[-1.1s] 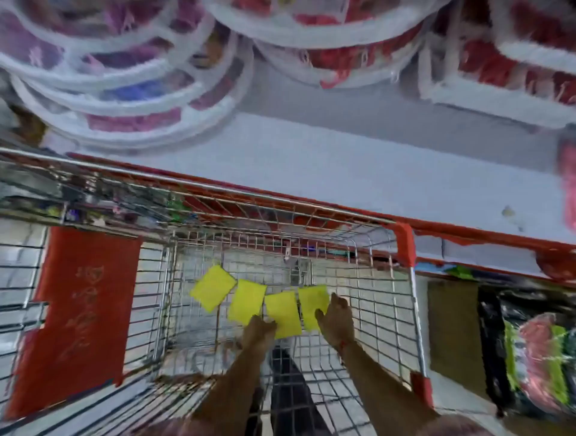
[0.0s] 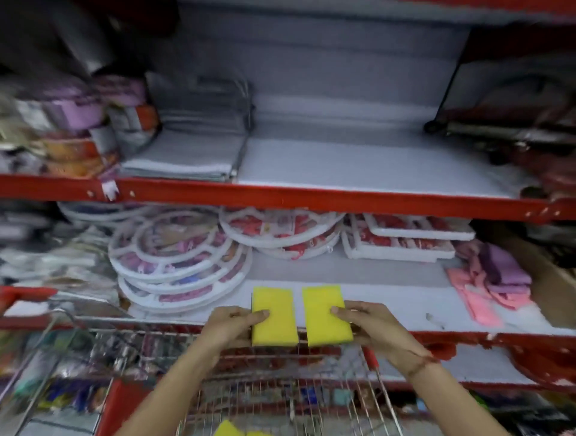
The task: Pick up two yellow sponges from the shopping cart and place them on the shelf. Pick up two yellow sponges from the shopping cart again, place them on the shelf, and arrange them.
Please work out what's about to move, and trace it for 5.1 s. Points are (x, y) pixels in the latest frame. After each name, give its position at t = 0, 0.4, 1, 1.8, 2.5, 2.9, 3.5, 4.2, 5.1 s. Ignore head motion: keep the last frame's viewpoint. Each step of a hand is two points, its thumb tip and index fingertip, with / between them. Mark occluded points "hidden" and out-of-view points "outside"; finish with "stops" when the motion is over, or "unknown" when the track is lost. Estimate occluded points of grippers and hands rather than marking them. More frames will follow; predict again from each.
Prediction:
yellow sponge: (274, 316) (288, 176) (293, 170) (292, 173) (292, 173) (292, 173) (292, 173) (292, 173) (299, 173)
yellow sponge: (326, 315) (347, 174) (331, 172) stops
yellow sponge: (228, 430) (228, 430) (228, 430) (228, 430) outside outside (271, 318) (387, 161) (387, 178)
yellow sponge: (258, 433) (258, 433) (258, 433) (258, 433) outside outside (318, 319) (435, 160) (432, 178)
left hand: (270, 316)/(263, 323) (281, 171)/(275, 183) (293, 164)/(272, 169) (241, 329)/(243, 336) outside outside (268, 317)/(257, 320) (393, 149)/(365, 141) (304, 160)/(295, 146)
right hand: (333, 314)/(332, 310) (357, 171)/(349, 176) (328, 165)/(346, 173) (284, 333)/(281, 336) outside outside (326, 311)/(328, 314) (439, 149)/(438, 157) (334, 167)/(331, 153)

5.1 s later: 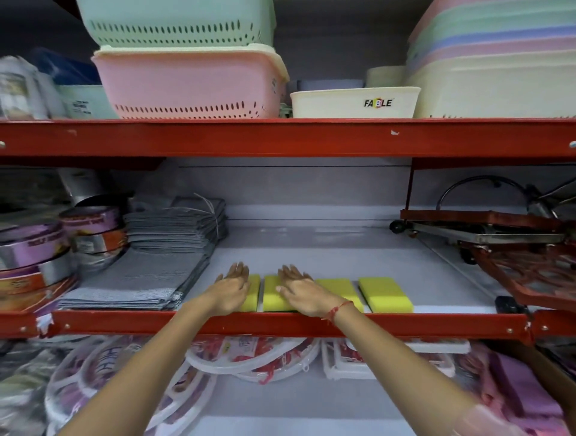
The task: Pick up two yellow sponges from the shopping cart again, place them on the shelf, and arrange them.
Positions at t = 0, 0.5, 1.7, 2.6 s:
yellow sponge: (340, 294) (340, 294) (326, 298) (328, 298)
yellow sponge: (385, 294) (385, 294) (385, 294) (367, 296)
left hand: (248, 280)/(244, 263) (258, 298)/(253, 281) (295, 298)/(286, 281) (294, 298)/(287, 280)
right hand: (279, 286)/(282, 269) (282, 301)/(282, 287) (321, 299)/(320, 289) (363, 298)/(359, 291)

